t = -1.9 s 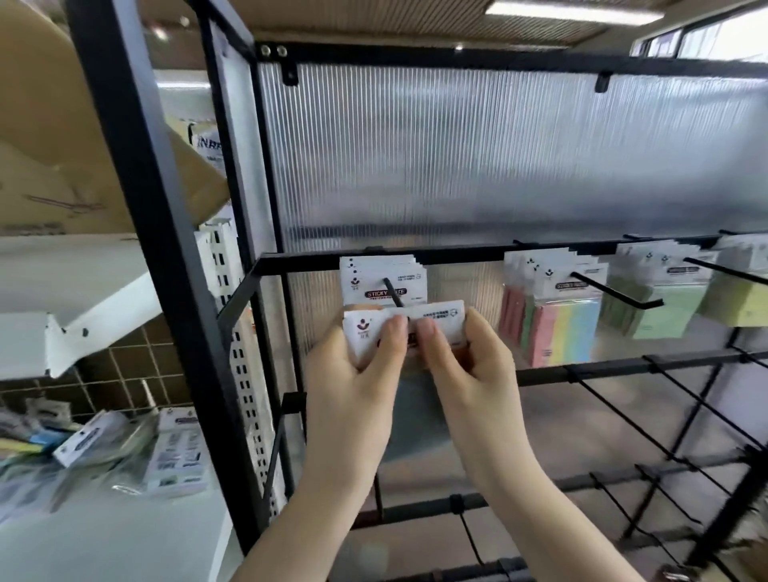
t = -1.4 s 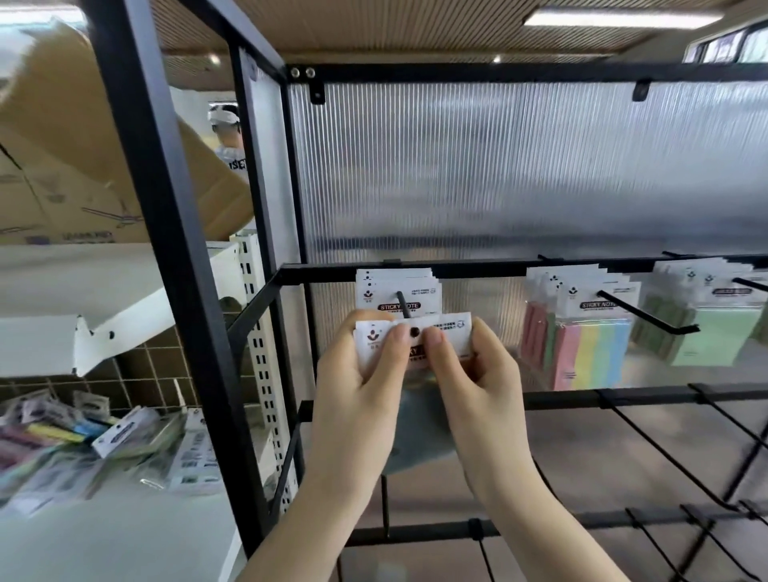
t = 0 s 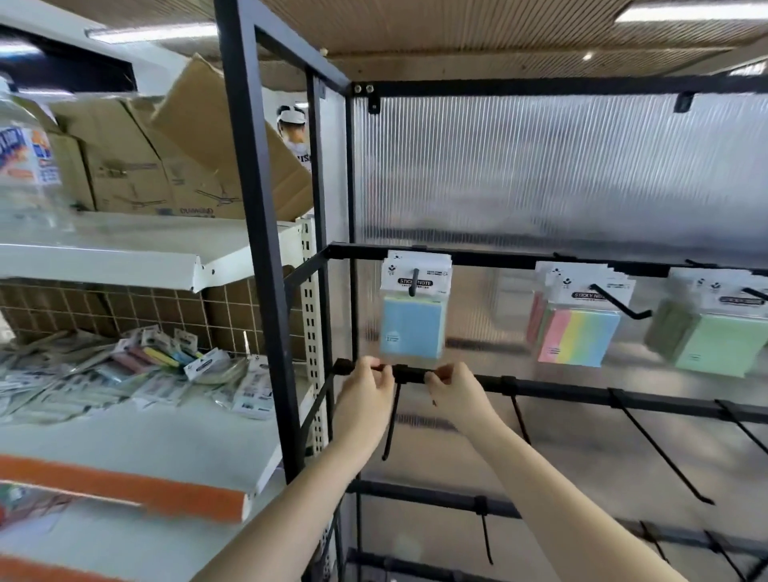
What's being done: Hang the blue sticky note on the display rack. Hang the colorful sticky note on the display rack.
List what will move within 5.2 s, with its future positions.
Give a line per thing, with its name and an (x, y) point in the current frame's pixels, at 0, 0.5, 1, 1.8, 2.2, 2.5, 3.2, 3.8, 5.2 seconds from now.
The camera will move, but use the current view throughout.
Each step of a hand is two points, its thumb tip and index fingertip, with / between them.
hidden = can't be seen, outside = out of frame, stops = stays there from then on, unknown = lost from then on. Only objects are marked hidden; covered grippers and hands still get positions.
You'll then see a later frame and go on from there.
left hand: (387, 365)/(378, 363) (316, 433)/(324, 422) (86, 455)/(104, 444) outside (5, 397)/(23, 392) (44, 379)/(63, 363) (78, 389)/(88, 369) (63, 371)/(71, 369) (65, 375)/(78, 367)
right hand: (425, 371)/(434, 372) (356, 414)/(354, 411) (118, 419)/(125, 431) (45, 400)/(44, 411) (81, 388)/(87, 388) (95, 386)/(120, 366) (97, 413)/(117, 384) (93, 393)/(99, 384) (92, 397)/(116, 371)

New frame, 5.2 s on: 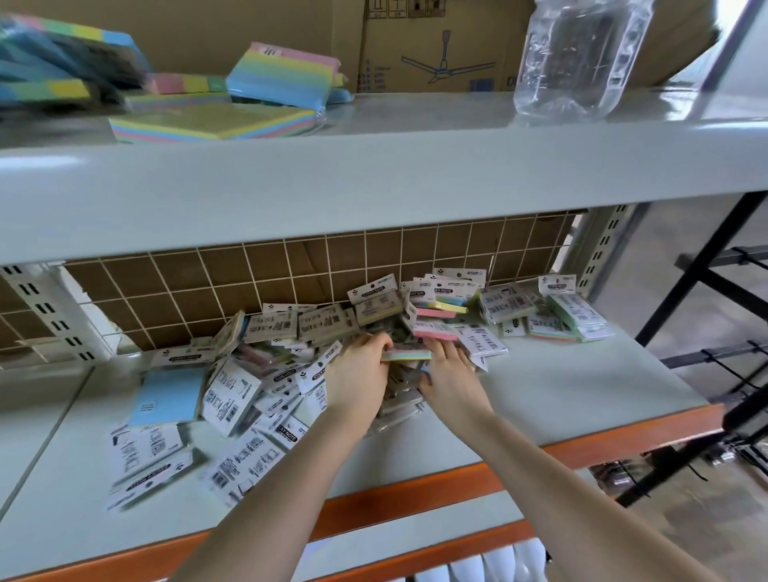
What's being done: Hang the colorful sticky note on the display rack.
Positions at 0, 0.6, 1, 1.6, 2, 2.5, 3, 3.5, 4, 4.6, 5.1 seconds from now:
yellow sticky note pack: (404, 355) (383, 356) (422, 373) (611, 322) outside outside outside outside outside outside outside
multicolor striped sticky note pack: hidden (466, 369) (457, 392) (640, 410) outside outside outside outside outside outside outside
left hand: (379, 357)/(389, 341) (387, 354)/(380, 350) (436, 375)/(427, 355) (623, 339)/(603, 320) outside outside outside outside outside outside outside
right hand: (425, 372)/(426, 333) (463, 322)/(454, 333) (452, 334)/(444, 352) (656, 345)/(626, 358) outside outside outside outside outside outside outside

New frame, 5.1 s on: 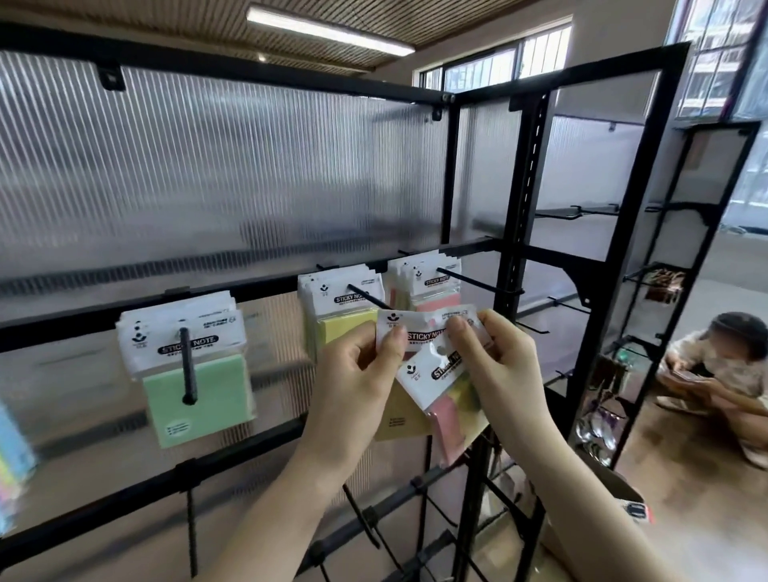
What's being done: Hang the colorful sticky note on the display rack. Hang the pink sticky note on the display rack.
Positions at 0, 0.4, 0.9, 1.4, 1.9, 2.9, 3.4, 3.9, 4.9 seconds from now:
yellow sticky note pack: (422, 374) (412, 372) (362, 333) (362, 333) (362, 333) (362, 333) (362, 333) (362, 333) hidden
multicolor striped sticky note pack: (448, 400) (451, 384) (410, 365) (420, 402) (322, 554) outside outside outside outside
left hand: (410, 322)/(424, 341) (401, 324)/(404, 345) (320, 330)/(320, 338) (320, 366)/(330, 385) (215, 489)/(243, 498) outside outside outside unknown
right hand: (448, 319)/(456, 348) (428, 313)/(434, 338) (381, 313)/(398, 309) (390, 335)/(404, 357) (274, 435)/(273, 477) outside outside outside/(9, 430) outside

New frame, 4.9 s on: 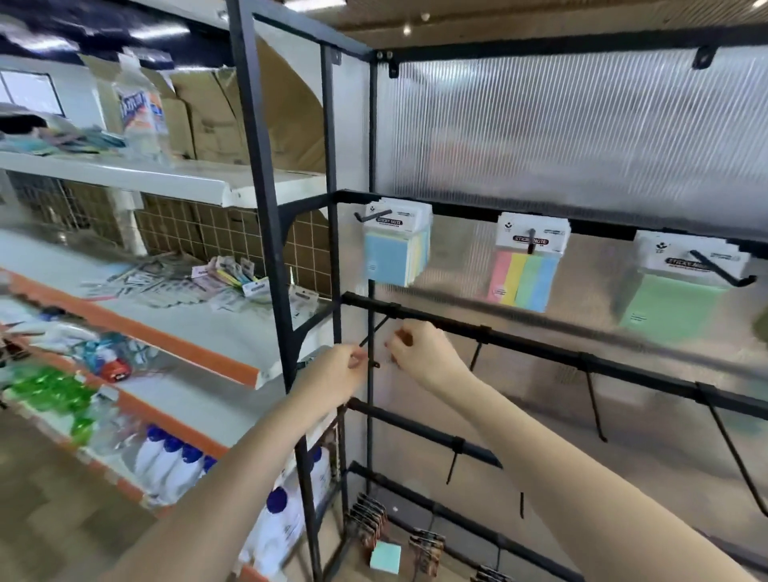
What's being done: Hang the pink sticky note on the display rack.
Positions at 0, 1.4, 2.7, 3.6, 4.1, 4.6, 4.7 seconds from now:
pink sticky note pack: hidden hidden hidden (161, 278) (184, 283) (200, 313) (199, 318)
multicolor striped sticky note pack: hidden hidden hidden (192, 282) (202, 295) (194, 309) (193, 315)
left hand: (362, 360)/(369, 357) (148, 327)/(158, 330) (179, 306)/(184, 291) (160, 267)/(153, 274) (176, 278)/(172, 279) (194, 305)/(193, 302) (198, 307)/(196, 301)
right hand: (391, 336)/(393, 351) (181, 315)/(186, 321) (201, 299)/(211, 283) (197, 291)/(188, 293) (209, 301)/(214, 297) (212, 303)/(216, 296) (215, 307)/(217, 299)

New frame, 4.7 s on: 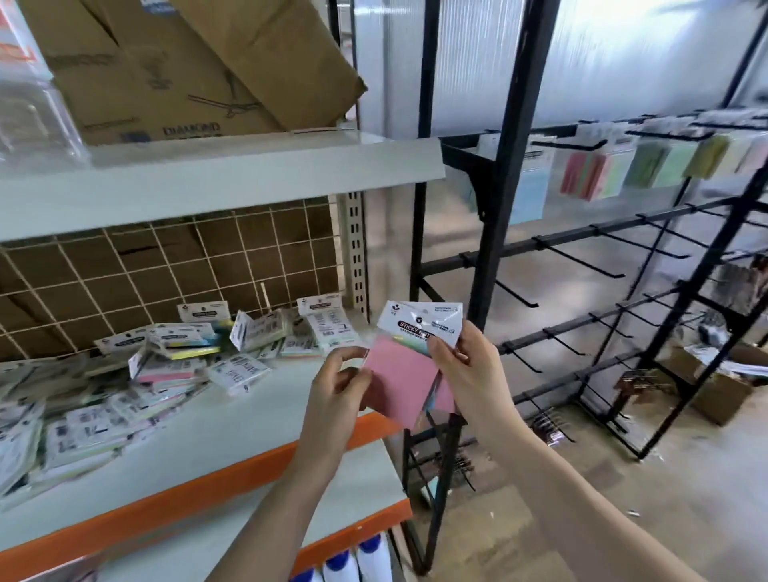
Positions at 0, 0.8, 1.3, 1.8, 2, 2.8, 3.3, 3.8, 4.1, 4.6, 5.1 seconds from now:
pink sticky note pack: (404, 370) (600, 297) (612, 252) (688, 196) (685, 197) (620, 210) (664, 205) (720, 192) (765, 178) outside outside
multicolor striped sticky note pack: (439, 360) (636, 290) (651, 210) (709, 155) (704, 156) (602, 173) (590, 172) stops
left hand: (369, 364)/(373, 355) (601, 245)/(586, 259) (633, 197)/(620, 208) (712, 128)/(697, 150) (702, 132)/(689, 156) (622, 158)/(602, 171) (658, 168)/(652, 171) (737, 156)/(725, 171) outside outside outside
right hand: (428, 338)/(427, 326) (637, 256)/(633, 260) (668, 191)/(668, 197) (728, 130)/(708, 157) (724, 133)/(705, 148) (630, 148)/(635, 145) (675, 166)/(652, 188) (728, 169)/(728, 178) outside outside outside

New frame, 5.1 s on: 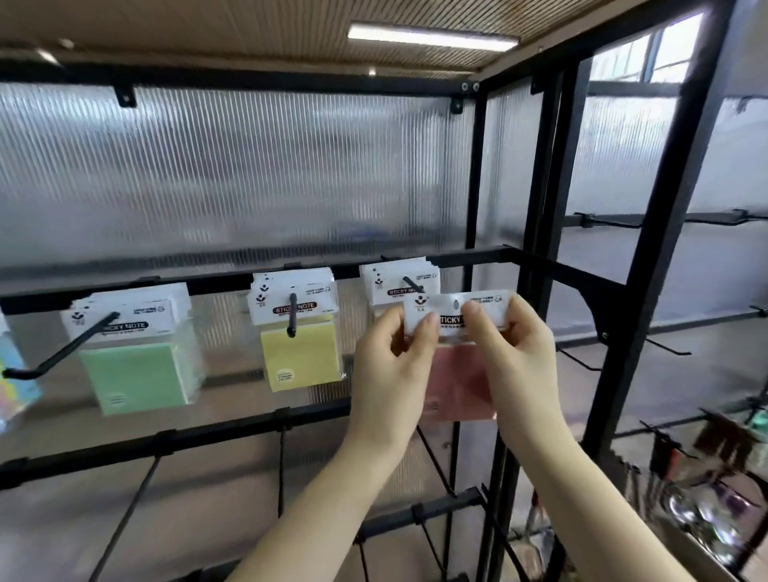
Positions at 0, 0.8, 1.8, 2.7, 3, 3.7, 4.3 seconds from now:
pink sticky note pack: (457, 358) (422, 330) (416, 323) hidden hidden hidden hidden
left hand: (436, 311)/(430, 349) (392, 327)/(388, 331) (345, 420)/(361, 409) outside unknown
right hand: (462, 303)/(471, 327) (429, 310)/(450, 296) (376, 394)/(374, 407) outside unknown

